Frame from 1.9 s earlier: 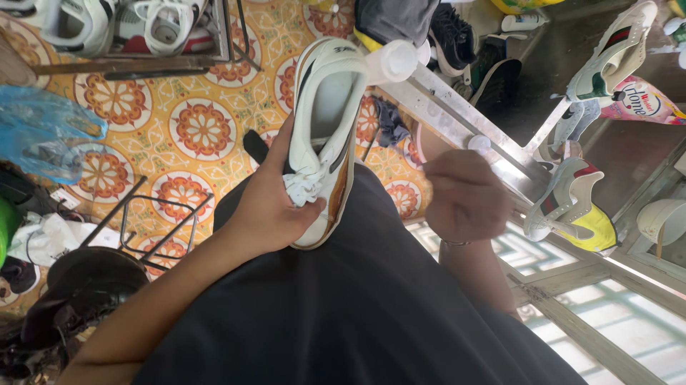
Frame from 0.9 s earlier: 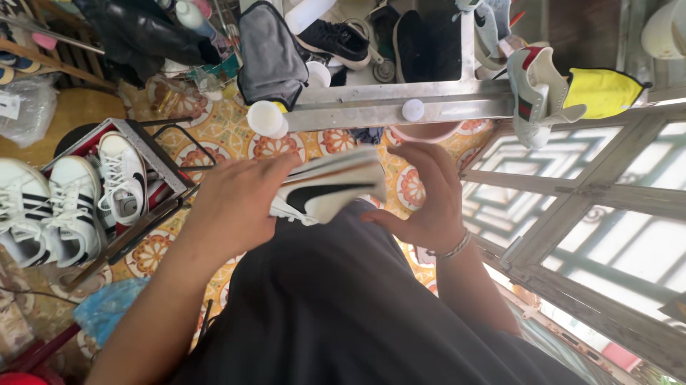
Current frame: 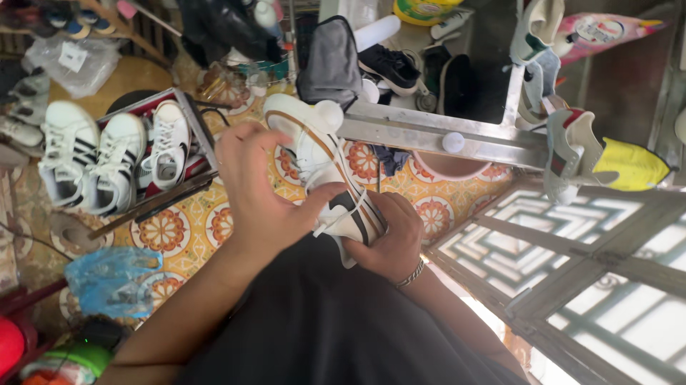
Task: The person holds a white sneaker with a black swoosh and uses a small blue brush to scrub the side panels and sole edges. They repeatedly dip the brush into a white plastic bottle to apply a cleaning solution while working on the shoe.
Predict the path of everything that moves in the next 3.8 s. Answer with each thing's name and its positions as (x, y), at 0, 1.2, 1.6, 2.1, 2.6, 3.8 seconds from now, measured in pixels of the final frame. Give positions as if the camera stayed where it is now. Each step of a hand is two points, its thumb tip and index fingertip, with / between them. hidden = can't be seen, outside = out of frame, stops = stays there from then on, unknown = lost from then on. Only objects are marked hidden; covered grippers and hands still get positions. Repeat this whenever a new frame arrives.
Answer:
white sneaker with black swoosh: (327, 180) (259, 163) (223, 227) (212, 227) (217, 214) (223, 215)
small blue brush: hidden hidden hidden (370, 121) (341, 98) (343, 95)
left hand: (340, 186)/(282, 139) (233, 211)/(181, 195) (215, 207)/(134, 153) (213, 200)/(146, 147) (228, 199)/(141, 138) (235, 202)/(166, 143)
right hand: (350, 236)/(370, 194) (290, 211)/(298, 180) (283, 280)/(268, 226) (362, 116)/(346, 105) (360, 89)/(356, 73) (360, 72)/(359, 65)

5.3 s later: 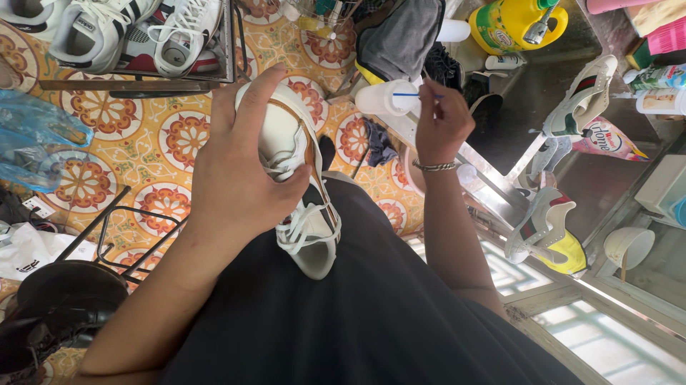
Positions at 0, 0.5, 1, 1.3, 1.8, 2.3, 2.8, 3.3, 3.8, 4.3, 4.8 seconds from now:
white sneaker with black swoosh: (296, 182) (300, 179) (305, 177) (307, 174) (311, 171) (313, 172) (308, 170) (308, 171) (308, 170) (309, 167) (315, 166)
small blue brush: (412, 95) (448, 108) (466, 129) (387, 183) (353, 198) (352, 197) (368, 178) (346, 192) (339, 191) (356, 185) (463, 130)
left hand: (307, 165)/(277, 70) (311, 166)/(290, 65) (314, 161)/(305, 56) (311, 154)/(309, 52) (311, 154)/(313, 46) (315, 154)/(309, 51) (318, 158)/(308, 48) (319, 157)/(306, 48) (320, 157)/(306, 48) (321, 153)/(309, 41) (319, 152)/(298, 46)
right hand: (425, 87)/(429, 84) (494, 108)/(486, 104) (502, 136)/(492, 132) (442, 201)/(435, 195) (374, 215)/(375, 216) (366, 212)/(369, 214) (379, 177)/(383, 180) (353, 204)/(350, 203) (346, 206)/(343, 204) (368, 204)/(366, 204) (484, 142)/(494, 135)

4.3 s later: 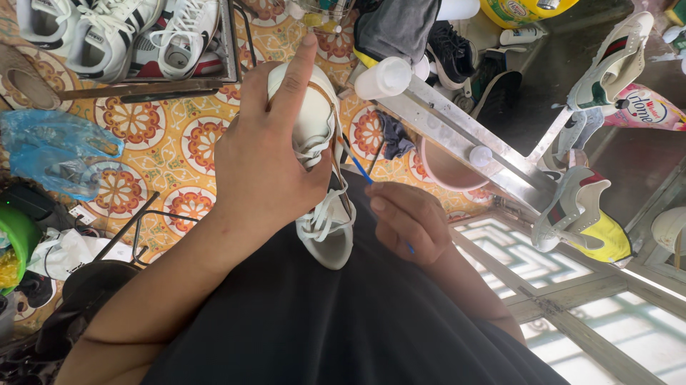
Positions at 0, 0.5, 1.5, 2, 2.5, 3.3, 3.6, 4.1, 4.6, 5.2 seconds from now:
white sneaker with black swoosh: (318, 166) (325, 164) (340, 149) (345, 147) (345, 153) (355, 167) (358, 169) stops
small blue brush: (369, 181) (483, 113) (434, 78) (435, 82) (476, 88) (502, 133) (436, 181) (405, 183) (409, 191) (416, 192)
left hand: (331, 151)/(306, 37) (329, 150)/(298, 43) (342, 142)/(288, 63) (345, 142)/(292, 62) (347, 145)/(300, 57) (362, 155)/(351, 60) (358, 155)/(369, 54) (364, 161)/(375, 59) (368, 161)/(371, 61) (368, 156)/(364, 64)
right hand: (383, 198)/(380, 199) (506, 124)/(518, 116) (444, 82)/(438, 70) (439, 82)/(437, 68) (502, 80)/(512, 66) (546, 149)/(546, 142) (497, 194)/(502, 195) (436, 208)/(442, 212) (445, 209)/(451, 214) (454, 207)/(462, 211)

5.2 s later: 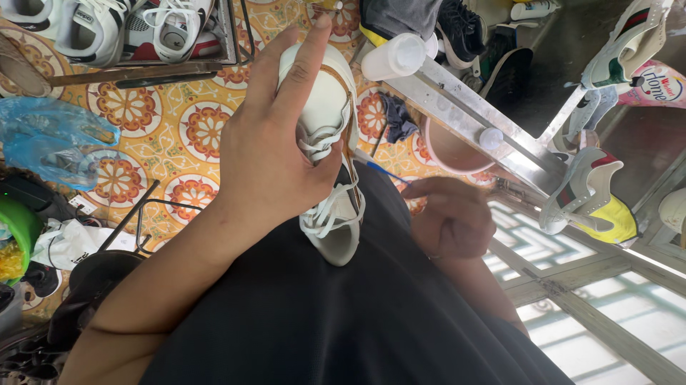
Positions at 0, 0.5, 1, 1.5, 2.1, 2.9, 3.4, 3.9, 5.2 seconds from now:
white sneaker with black swoosh: (328, 156) (329, 156) (330, 154) (328, 157) (328, 158) (335, 170) (371, 182) (368, 176) (318, 143)
small blue brush: (394, 178) (405, 167) (399, 163) (373, 173) (376, 175) (466, 78) (449, 67) (494, 51) (408, 156)
left hand: (338, 140)/(317, 34) (340, 142)/(319, 34) (339, 139)/(321, 33) (340, 136)/(315, 33) (343, 136)/(318, 33) (337, 150)/(290, 56) (366, 164)/(302, 99) (365, 158)/(308, 78) (320, 134)/(304, 17)
right hand: (436, 193)/(442, 198) (439, 195)/(451, 195) (416, 199)/(429, 206) (370, 210)/(380, 223) (373, 213)/(375, 225) (492, 88)/(482, 90) (458, 66)/(455, 64) (531, 33)/(536, 25) (449, 176)/(462, 169)

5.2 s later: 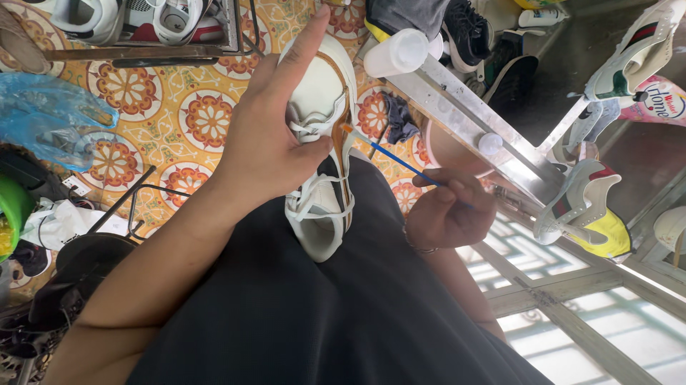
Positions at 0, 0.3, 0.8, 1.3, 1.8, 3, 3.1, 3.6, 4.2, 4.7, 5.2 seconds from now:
small blue brush: (409, 168) (380, 170) (379, 176) (379, 181) (380, 191) (376, 185) (380, 181) (370, 185) (372, 170) (374, 185) (459, 222)
left hand: (323, 140)/(315, 24) (318, 132)/(300, 17) (324, 126)/(291, 15) (325, 138)/(299, 18) (325, 139)/(293, 21) (325, 135)/(284, 15) (326, 136)/(286, 16) (323, 136)/(284, 17) (321, 137)/(276, 18) (322, 136)/(282, 18) (319, 141)/(249, 8)
right hand: (449, 192)/(462, 186) (405, 196)/(414, 199) (392, 201)/(407, 206) (398, 206)/(409, 209) (398, 215)/(411, 220) (395, 208)/(405, 215) (406, 204)/(416, 212) (382, 210)/(398, 214) (388, 201)/(403, 214) (384, 216)/(400, 219) (443, 216)/(458, 215)

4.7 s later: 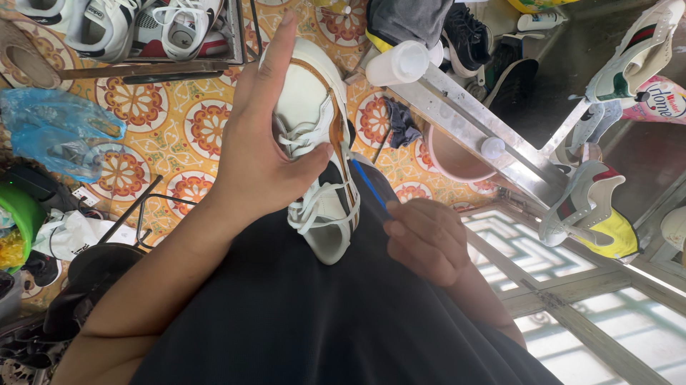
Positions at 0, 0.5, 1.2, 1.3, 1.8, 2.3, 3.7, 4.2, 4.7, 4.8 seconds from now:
white sneaker with black swoosh: (316, 152) (309, 154) (305, 157) (308, 159) (317, 159) (320, 178) (352, 164) (326, 170) (311, 177) (311, 179)
small blue brush: (374, 191) (459, 225) hidden hidden hidden (447, 78) (487, 73) (434, 66) (429, 72) (429, 74)
left hand: (322, 146)/(280, 38) (319, 151)/(249, 30) (336, 187)/(245, 47) (330, 188)/(248, 54) (325, 179)/(260, 65) (349, 209)/(256, 112) (380, 202)/(298, 86) (355, 203)/(255, 107) (348, 208)/(237, 122) (347, 208)/(236, 123)
right hand: (385, 222)/(400, 224) (443, 221)/(458, 219) (338, 215)/(345, 169) (343, 222)/(345, 171) (512, 130)/(510, 105) (459, 76)/(463, 60) (530, 70)/(537, 58) (437, 63)/(439, 58) (434, 71)/(436, 70) (434, 70)/(436, 68)

